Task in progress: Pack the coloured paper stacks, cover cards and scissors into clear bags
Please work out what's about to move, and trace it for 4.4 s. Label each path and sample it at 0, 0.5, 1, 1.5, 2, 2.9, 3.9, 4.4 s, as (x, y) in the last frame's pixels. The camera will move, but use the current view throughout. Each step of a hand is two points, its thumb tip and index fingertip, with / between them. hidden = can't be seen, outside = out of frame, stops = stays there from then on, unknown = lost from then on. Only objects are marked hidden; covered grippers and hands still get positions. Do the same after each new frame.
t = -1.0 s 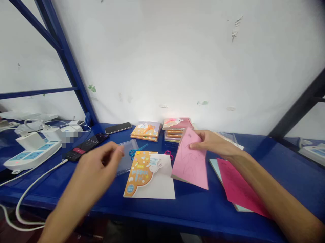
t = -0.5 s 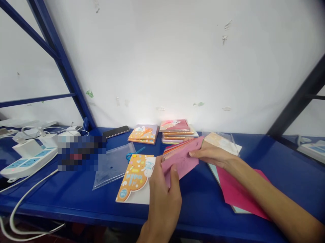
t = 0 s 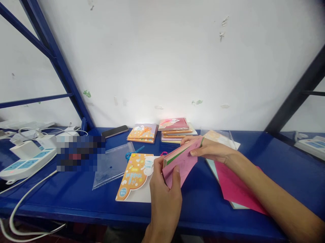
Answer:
paper stack with pink printed top sheet: (183, 161) (182, 157) (182, 143) (169, 184) (178, 140) (179, 206) (160, 158) (155, 161)
orange and white folding cover card: (139, 178) (139, 178) (139, 178) (139, 178) (146, 178) (125, 188) (148, 128) (166, 135)
left hand: (176, 163)/(171, 158) (180, 158)/(173, 155) (177, 155)/(174, 147) (158, 174)/(156, 172) (136, 183)/(128, 160) (120, 158)/(122, 161) (146, 161)/(145, 147) (145, 163)/(142, 149)
right hand: (190, 156)/(181, 147) (188, 159)/(175, 149) (188, 134)/(179, 128) (176, 163)/(164, 155) (183, 135)/(178, 131) (184, 182)/(163, 160) (172, 145)/(169, 135) (183, 162)/(167, 141)

